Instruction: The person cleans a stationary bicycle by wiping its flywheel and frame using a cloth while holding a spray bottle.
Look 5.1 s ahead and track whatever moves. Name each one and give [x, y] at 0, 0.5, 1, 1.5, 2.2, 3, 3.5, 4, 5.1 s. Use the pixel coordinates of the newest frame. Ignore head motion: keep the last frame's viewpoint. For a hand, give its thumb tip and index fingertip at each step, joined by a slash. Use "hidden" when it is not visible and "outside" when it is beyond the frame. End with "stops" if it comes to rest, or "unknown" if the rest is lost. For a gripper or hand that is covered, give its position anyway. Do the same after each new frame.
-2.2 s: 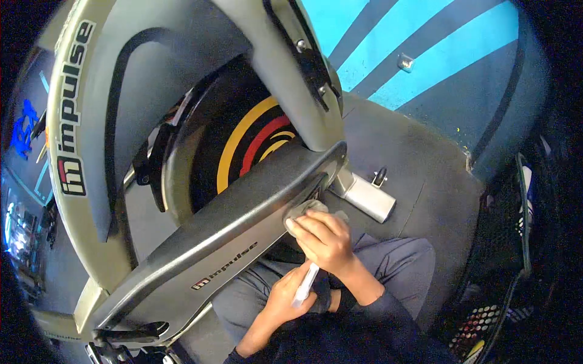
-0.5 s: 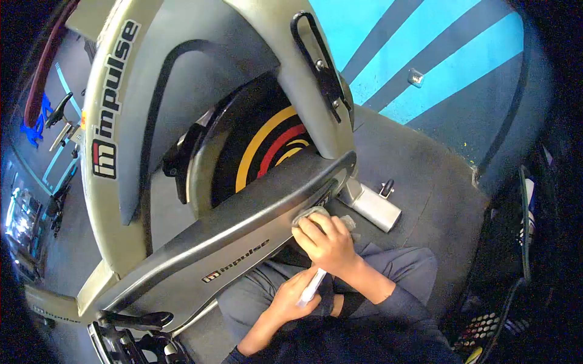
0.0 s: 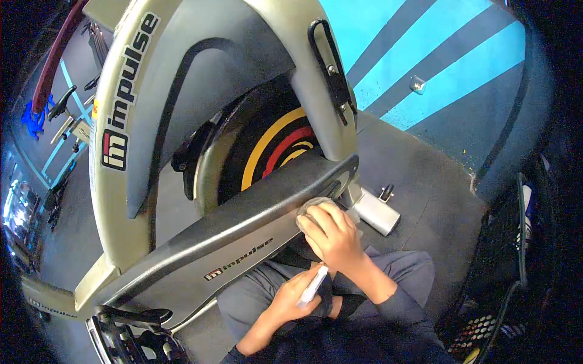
grey cloth: [317, 208] [319, 209] [315, 212] [318, 220] [320, 221] [312, 222] [322, 217] [312, 219] [309, 201]
left hand: [317, 297]/[320, 266] [313, 295]/[313, 262] [310, 300]/[309, 263] [307, 298]/[304, 260] [318, 296]/[316, 261] [312, 295]/[310, 262] stops
right hand: [307, 234]/[302, 220] [308, 239]/[299, 224] [307, 233]/[296, 226] [313, 242]/[302, 232] [312, 243]/[303, 233] [308, 248]/[298, 236] [311, 239]/[304, 229] [305, 241]/[297, 229] [312, 229]/[298, 214]

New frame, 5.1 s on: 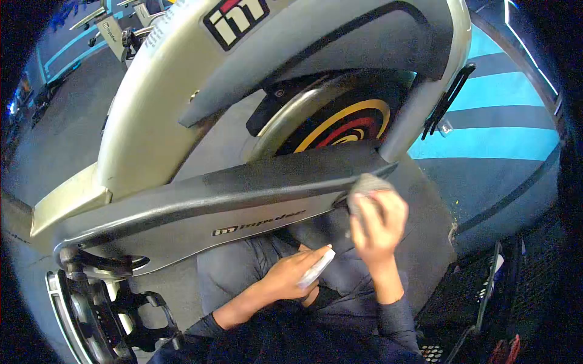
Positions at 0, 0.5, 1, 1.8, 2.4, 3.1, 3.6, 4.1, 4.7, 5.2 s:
grey cloth: [368, 189] [352, 206] [358, 204] [349, 211] [349, 208] [376, 193] [358, 221] [381, 199] [384, 183] [373, 191]
right hand: [355, 215]/[358, 197] [335, 225]/[332, 211] [338, 222]/[336, 209] [336, 228]/[334, 214] [331, 224]/[331, 212] [374, 198]/[375, 187] [375, 203]/[369, 194] [382, 192]/[386, 184] [373, 195]/[379, 188] [363, 203]/[377, 185]

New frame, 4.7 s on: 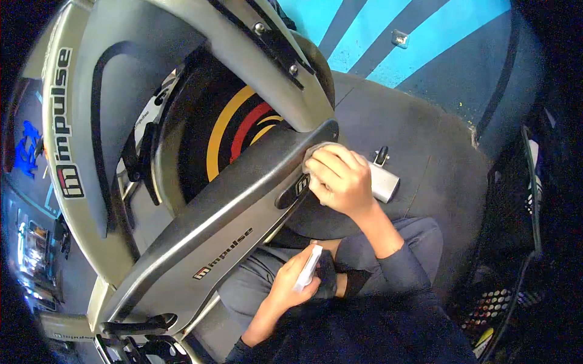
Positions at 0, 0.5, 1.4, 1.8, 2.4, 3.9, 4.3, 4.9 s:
grey cloth: [316, 157] [308, 171] [318, 194] [301, 195] [303, 189] [324, 178] [328, 156] [300, 229]
small white spray bottle: [308, 268] [309, 271] [312, 279] [304, 276] [308, 275] [299, 271] [293, 270] [282, 264]
left hand: [315, 277]/[314, 244] [316, 280]/[315, 248] [318, 286]/[313, 254] [313, 285]/[304, 251] [315, 287]/[311, 256] [307, 277]/[301, 246] [300, 276]/[295, 246] [290, 270]/[287, 242]
right hand: [312, 176]/[311, 165] [310, 189]/[304, 165] [331, 204]/[320, 192] [302, 208]/[297, 179] [304, 197]/[310, 161] [326, 191]/[324, 159] [333, 170]/[330, 138] [311, 234]/[300, 216]

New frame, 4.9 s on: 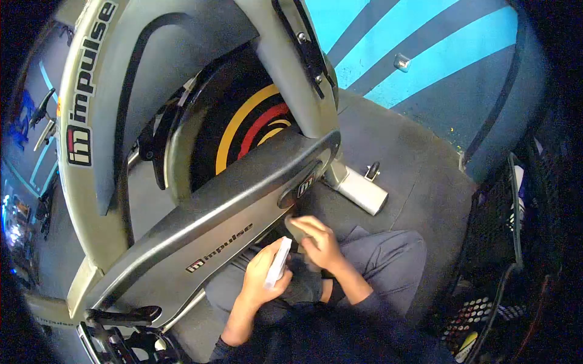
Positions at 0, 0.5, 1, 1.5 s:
grey cloth: [296, 230] [287, 234] [299, 216] [279, 232]
small white spray bottle: [278, 262] [278, 266] [265, 262] [275, 264]
left hand: [284, 268]/[284, 240] [286, 270]/[284, 242] [274, 269]/[272, 244] [282, 268]/[280, 243]
right hand: [305, 235]/[296, 218] [281, 235]/[280, 222] [302, 213]/[314, 194] [282, 251]/[275, 231]

